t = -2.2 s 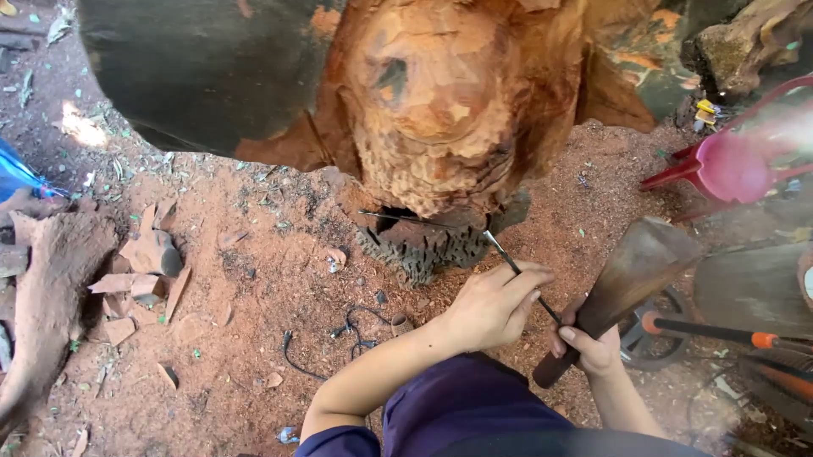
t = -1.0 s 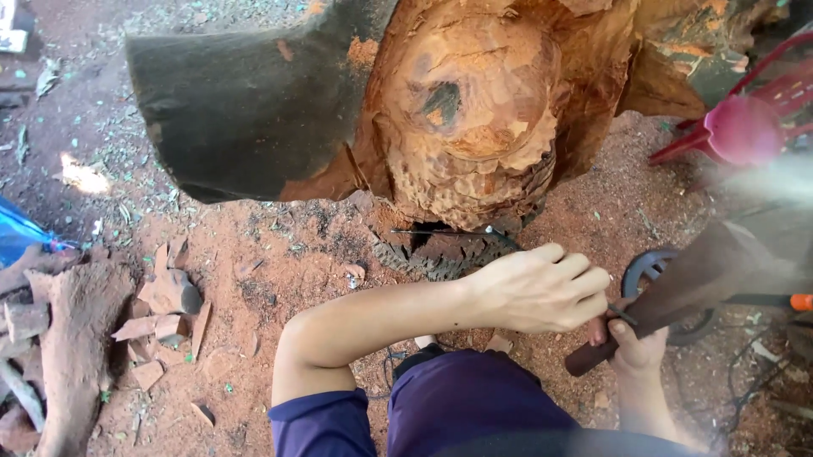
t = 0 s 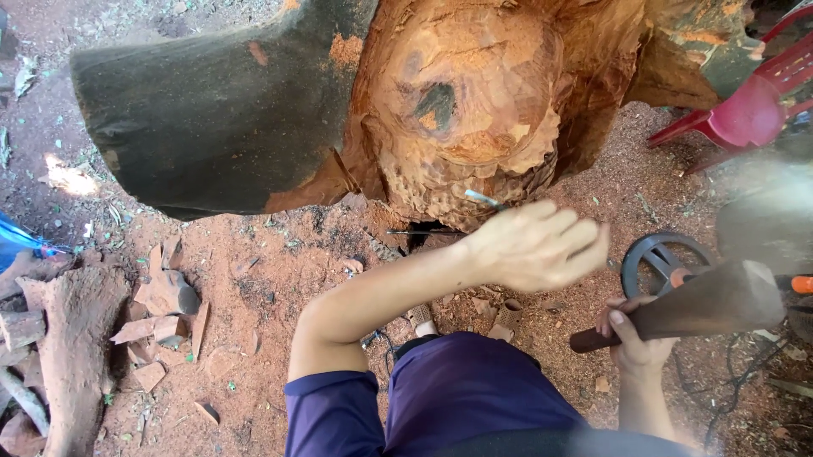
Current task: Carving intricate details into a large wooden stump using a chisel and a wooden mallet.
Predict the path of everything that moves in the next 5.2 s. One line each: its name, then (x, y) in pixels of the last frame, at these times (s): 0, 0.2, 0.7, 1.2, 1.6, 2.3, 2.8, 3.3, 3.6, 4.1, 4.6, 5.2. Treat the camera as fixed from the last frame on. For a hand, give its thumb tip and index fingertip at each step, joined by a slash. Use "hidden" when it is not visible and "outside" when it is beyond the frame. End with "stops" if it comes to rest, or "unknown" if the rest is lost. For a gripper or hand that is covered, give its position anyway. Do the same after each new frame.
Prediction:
wooden mallet: (686, 311) (677, 314) (665, 301) (610, 259) (634, 276) (665, 330) (659, 336) (662, 352) (665, 362) (659, 343) (629, 403) (651, 392)
thin metal chisel: (553, 231) (544, 279) (539, 221) (538, 210) (541, 218) (537, 247) (534, 247) (525, 273) (530, 253) (537, 249) (504, 283) (480, 289)
left hand: (597, 250)/(602, 231) (585, 301)/(560, 296) (572, 231)/(559, 233) (569, 229)/(562, 216) (572, 244)/(571, 226) (576, 281)/(554, 258) (561, 263)/(550, 257) (556, 294)/(541, 285) (569, 287)/(551, 266) (576, 287)/(554, 259) (522, 333)/(510, 291) (523, 321)/(512, 312)
right hand: (612, 314)/(623, 312) (610, 317)/(619, 315) (598, 311)/(607, 307) (551, 269)/(560, 274) (566, 271)/(577, 278) (596, 294)/(600, 309) (596, 302)/(617, 296) (588, 315)/(595, 329) (592, 325)/(607, 332) (586, 313)/(595, 319) (569, 345)/(592, 337) (585, 342)/(608, 338)

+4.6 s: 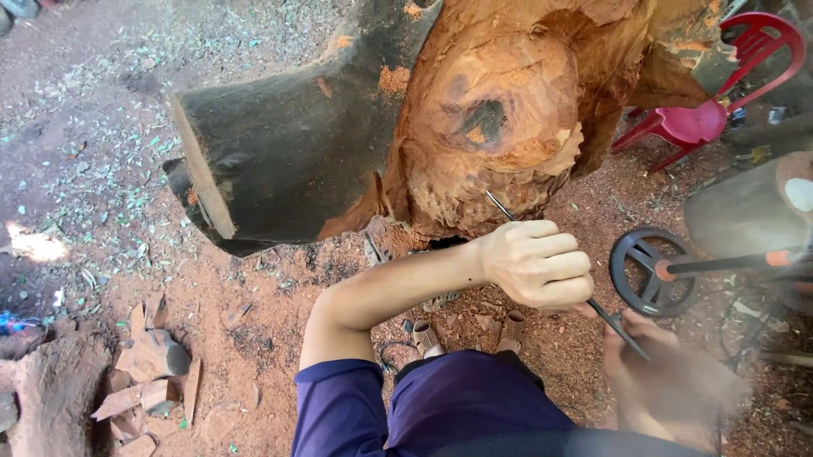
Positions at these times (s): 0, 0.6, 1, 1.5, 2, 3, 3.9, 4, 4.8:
wooden mallet: (680, 381) (689, 370) (650, 300) (713, 291) (678, 273) (581, 325) (514, 368) (500, 375) (345, 359)
thin metal chisel: (568, 275) (537, 287) (481, 280) (506, 308) (530, 344) (413, 254) (421, 249) (423, 251) (416, 233)
left hand: (599, 318)/(572, 283) (589, 310)/(571, 304) (467, 273)/(478, 268) (481, 306)/(482, 294) (603, 345)/(598, 336) (472, 225)/(469, 220) (474, 214)/(467, 210) (477, 215)/(473, 210) (469, 207)/(468, 199)
right hand: (609, 335)/(629, 324) (616, 333)/(637, 326) (580, 317)/(600, 287) (621, 354)/(623, 307) (612, 331)/(628, 316) (562, 364)/(572, 346) (527, 404)/(527, 352) (526, 407)/(515, 357) (385, 404)/(390, 348)

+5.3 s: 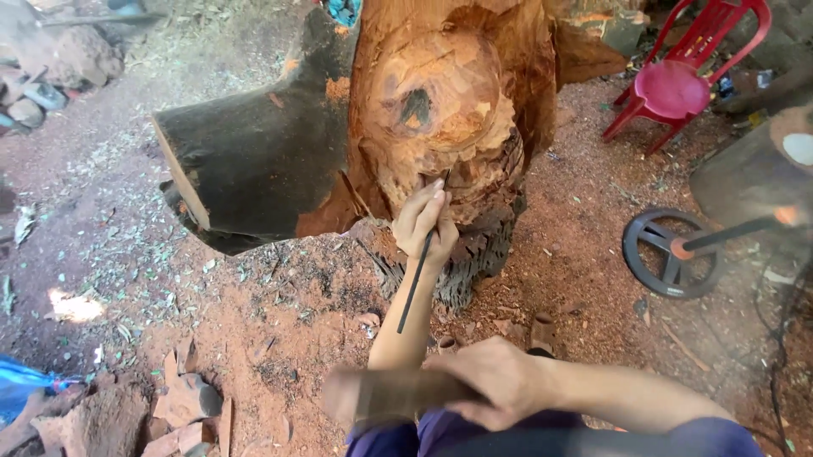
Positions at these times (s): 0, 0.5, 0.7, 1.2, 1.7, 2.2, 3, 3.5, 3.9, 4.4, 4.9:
wooden mallet: (400, 394) (474, 371) (494, 373) (524, 393) (550, 404) (538, 361) (611, 263) (711, 211) (693, 165) (702, 136) (701, 119)
thin metal chisel: (423, 254) (440, 256) (446, 252) (411, 247) (470, 255) (466, 250) (492, 256) (603, 171) (602, 117) (595, 104) (595, 99)
left hand: (448, 196)/(443, 193) (454, 195)/(450, 191) (457, 192)/(454, 189) (438, 198)/(432, 195) (463, 192)/(463, 192) (465, 191)/(463, 190) (491, 255)/(513, 245) (591, 172)/(618, 155) (579, 122)/(608, 102) (565, 106)/(599, 84) (578, 95)/(601, 79)
right hand: (452, 409)/(427, 366) (523, 395)/(492, 346) (548, 393)/(521, 344) (566, 406)/(542, 359) (592, 401)/(560, 353) (582, 372)/(557, 330) (622, 293)/(606, 273) (670, 241)/(669, 215) (657, 195)/(659, 173) (662, 164)/(663, 143) (659, 156)/(669, 143)

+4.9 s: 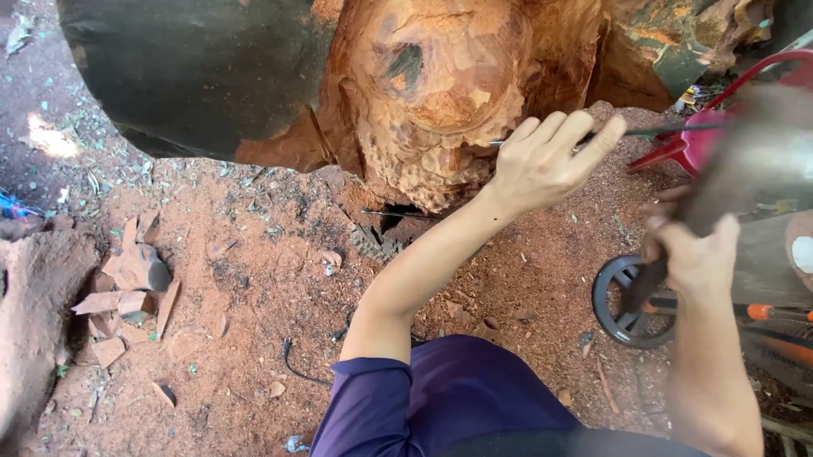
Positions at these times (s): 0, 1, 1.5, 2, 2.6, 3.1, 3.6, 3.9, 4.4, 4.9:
wooden mallet: (714, 197) (685, 305) (654, 306) (609, 303) (591, 317) (554, 310) (428, 371) (432, 378) (436, 341) (609, 346)
thin metal chisel: (610, 133) (558, 210) (472, 250) (374, 190) (414, 212) (439, 198) (442, 232) (444, 232) (450, 231) (513, 300)
left hand: (595, 121)/(624, 113) (557, 225)/(545, 201) (485, 255)/(501, 251) (401, 186)/(382, 176) (448, 191)/(439, 190) (459, 194)/(453, 189) (470, 196)/(463, 192) (473, 195)/(467, 191) (477, 191)/(472, 189) (529, 276)/(544, 271)
right hand: (653, 218)/(670, 208) (610, 281)/(670, 277) (599, 299)/(610, 298) (555, 309)/(568, 299) (547, 328)/(556, 319) (524, 332)/(532, 322) (459, 375)/(460, 337) (460, 374)/(459, 342) (457, 369)/(458, 331) (579, 352)/(566, 329)

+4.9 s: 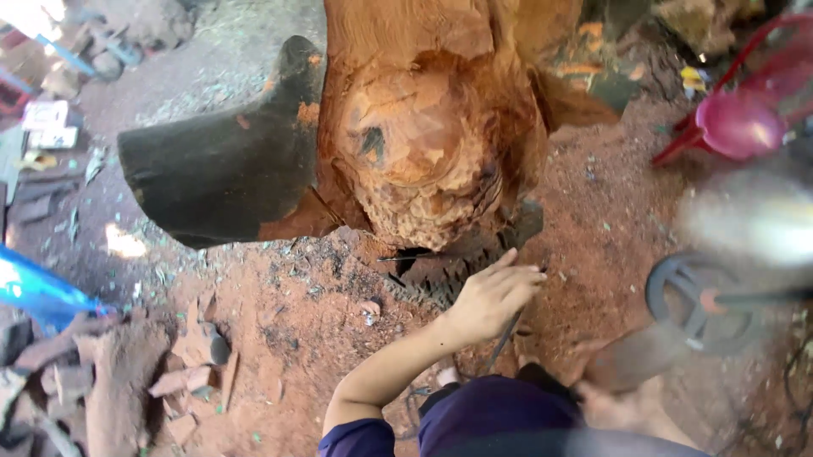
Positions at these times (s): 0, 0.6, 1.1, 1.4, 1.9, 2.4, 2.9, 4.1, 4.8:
wooden mallet: (635, 358) (736, 256) (725, 267) (708, 283) (715, 292) (679, 252) (647, 249) (592, 217) (570, 202)
thin metal chisel: (511, 324) (611, 219) (563, 210) (550, 227) (553, 231) (478, 254) (378, 266) (477, 271) (486, 292)
left hand: (521, 300)/(534, 292) (616, 209)/(621, 195) (582, 216)/(563, 202) (561, 227)/(553, 223) (566, 244)/(544, 227) (494, 256)/(516, 232) (391, 246)/(395, 233) (461, 256)/(475, 257) (483, 297)/(481, 281)
right hand: (605, 368)/(589, 347) (680, 291)/(666, 253) (674, 296)/(672, 310) (657, 287)/(666, 298) (622, 279)/(632, 269) (628, 273)/(636, 262) (606, 279)/(612, 263) (524, 282)/(531, 236) (518, 258)/(527, 229)

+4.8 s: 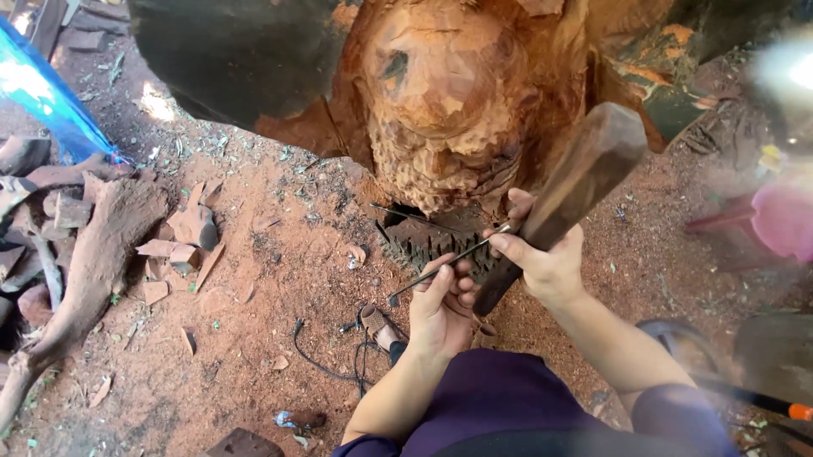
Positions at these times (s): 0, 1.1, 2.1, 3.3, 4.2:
wooden mallet: (565, 201) (636, 267) (607, 280) (566, 290) (593, 283)
thin metal chisel: (450, 261) (410, 248) hidden hidden hidden
thin metal chisel: (413, 217) (413, 217) (400, 212) (342, 219) (431, 237)
left hand: (447, 267)/(453, 252) (383, 249)/(392, 235) (406, 225)/(412, 215) (369, 220)/(372, 215) (438, 248)/(453, 243)
right hand: (491, 238)/(512, 212) (592, 276)/(603, 270) (562, 300)/(568, 290) (548, 316)/(550, 301) (570, 313)/(582, 290)

